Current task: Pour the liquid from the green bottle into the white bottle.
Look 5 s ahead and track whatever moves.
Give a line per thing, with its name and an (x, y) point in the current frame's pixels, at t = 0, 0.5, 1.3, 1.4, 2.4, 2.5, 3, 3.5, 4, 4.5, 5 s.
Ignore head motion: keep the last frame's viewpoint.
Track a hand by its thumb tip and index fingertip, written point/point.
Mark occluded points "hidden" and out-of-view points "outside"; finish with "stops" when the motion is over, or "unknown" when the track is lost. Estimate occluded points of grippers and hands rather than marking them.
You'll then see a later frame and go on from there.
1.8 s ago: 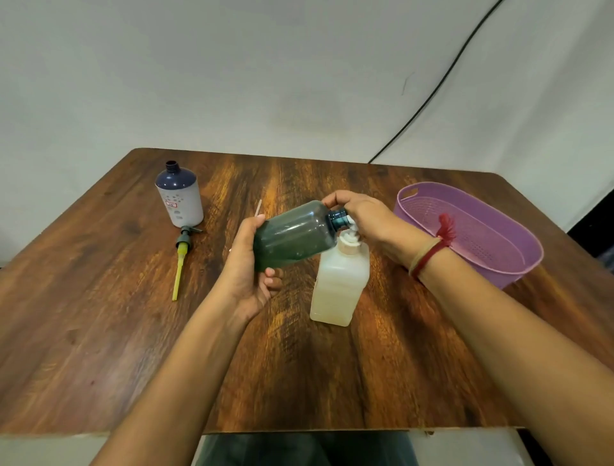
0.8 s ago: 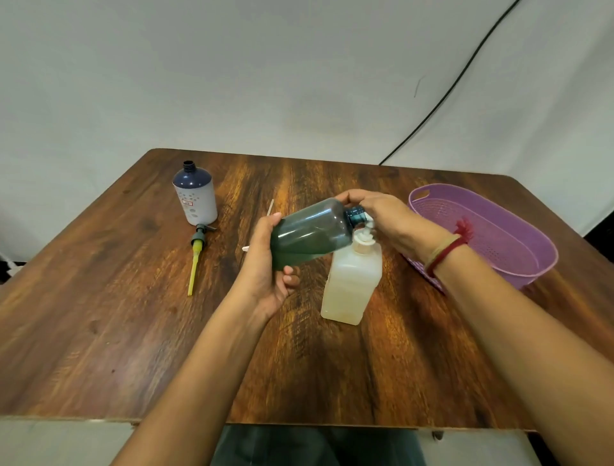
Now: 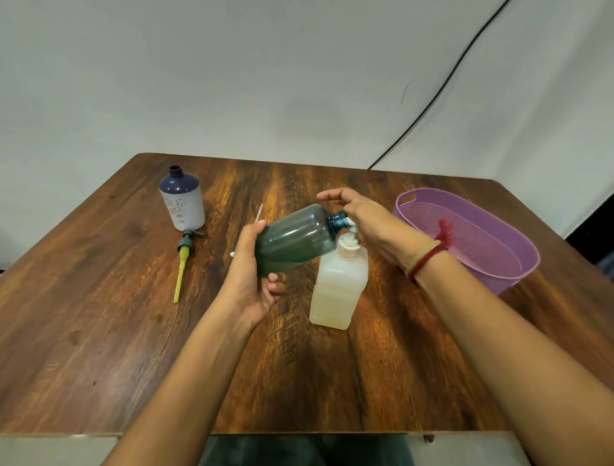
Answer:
right hand: (344, 212)/(317, 198) (346, 213)/(318, 200) (346, 211)/(320, 201) (346, 215)/(320, 204) (341, 217)/(318, 211) (339, 214)/(314, 206) (339, 216)/(312, 206) (341, 212)/(316, 208) (338, 218)/(316, 223) (327, 210)/(307, 223) (326, 207)/(311, 221)

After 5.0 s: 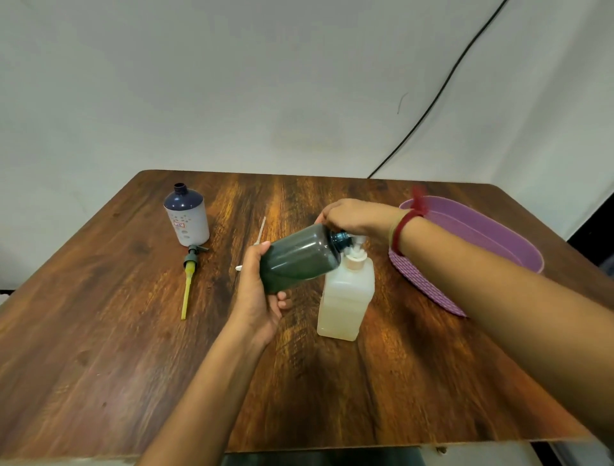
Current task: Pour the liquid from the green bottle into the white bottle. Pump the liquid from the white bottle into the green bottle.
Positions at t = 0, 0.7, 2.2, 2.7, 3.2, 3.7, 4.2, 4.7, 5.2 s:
dark green translucent bottle: (301, 258) (300, 261) (300, 266) (304, 265) (304, 262) (288, 279) (349, 321) (365, 328) (370, 329)
left hand: (271, 243)/(291, 254) (269, 245)/(290, 256) (267, 250)/(289, 260) (272, 252)/(295, 261) (272, 247)/(297, 260) (258, 270)/(289, 281) (309, 309)/(364, 342) (355, 198)/(367, 193) (393, 226)/(372, 247)
right hand: (328, 221)/(313, 234) (326, 220)/(313, 236) (326, 220)/(314, 236) (328, 224)/(308, 229) (336, 212)/(315, 213) (398, 163)/(388, 160) (319, 330)/(373, 271) (329, 339)/(369, 297) (342, 341)/(370, 295)

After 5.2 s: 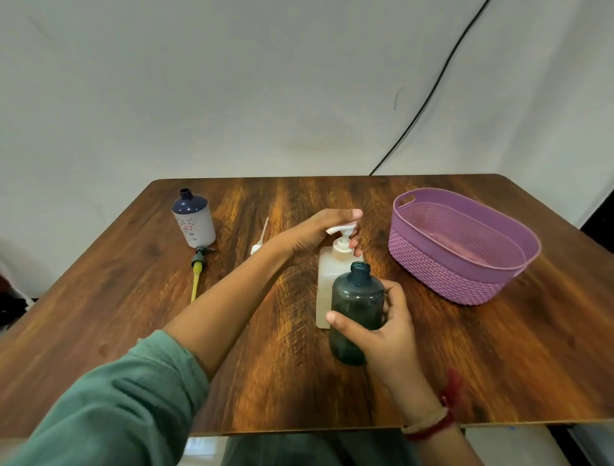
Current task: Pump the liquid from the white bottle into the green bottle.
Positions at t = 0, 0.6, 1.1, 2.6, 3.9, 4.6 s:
dark green translucent bottle: (356, 313) (344, 305) (342, 270) (332, 269) stops
white rectangular pump bottle: (334, 281) (308, 279) (303, 274) stops
left hand: (373, 216)/(359, 238) (333, 197)/(327, 239) (327, 204)/(327, 215) (347, 185)/(349, 218) (347, 195)/(348, 219) (339, 214)/(342, 227)
right hand: (328, 324)/(357, 283) (322, 312)/(343, 275) (320, 269)/(340, 237) (310, 270)/(328, 237) (310, 262)/(345, 236) (309, 266)/(343, 247)

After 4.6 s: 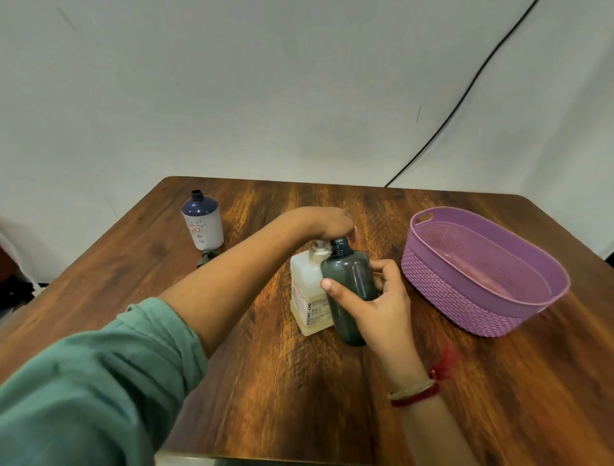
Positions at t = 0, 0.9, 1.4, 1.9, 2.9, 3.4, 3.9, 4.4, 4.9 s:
left hand: (354, 230)/(356, 244) (362, 220)/(356, 246) (356, 228)/(352, 251) (359, 223)/(352, 251) (365, 217)/(358, 237) (374, 192)/(364, 230) (371, 197)/(365, 234) (368, 212)/(357, 246) (364, 218)/(353, 251)

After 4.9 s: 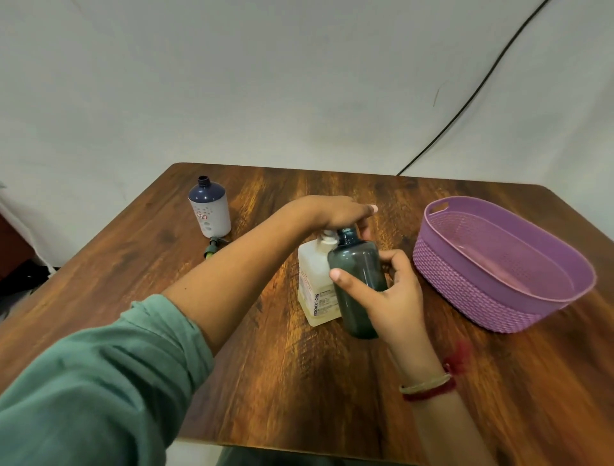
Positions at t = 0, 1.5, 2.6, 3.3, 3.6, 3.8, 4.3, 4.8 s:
left hand: (376, 206)/(364, 241) (379, 200)/(370, 233) (380, 197)/(376, 233) (387, 192)/(373, 228) (383, 190)/(373, 229) (381, 187)/(375, 231) (375, 197)/(365, 238) (378, 200)/(369, 241)

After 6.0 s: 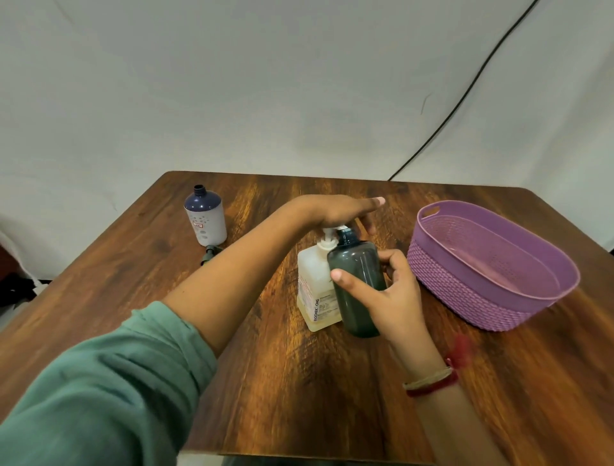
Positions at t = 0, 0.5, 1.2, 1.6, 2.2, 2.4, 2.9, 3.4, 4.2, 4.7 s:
left hand: (381, 201)/(370, 239) (379, 208)/(368, 241) (383, 208)/(366, 244) (379, 208)/(365, 244) (380, 210)/(362, 247) (374, 214)/(359, 250) (378, 209)/(364, 246) stops

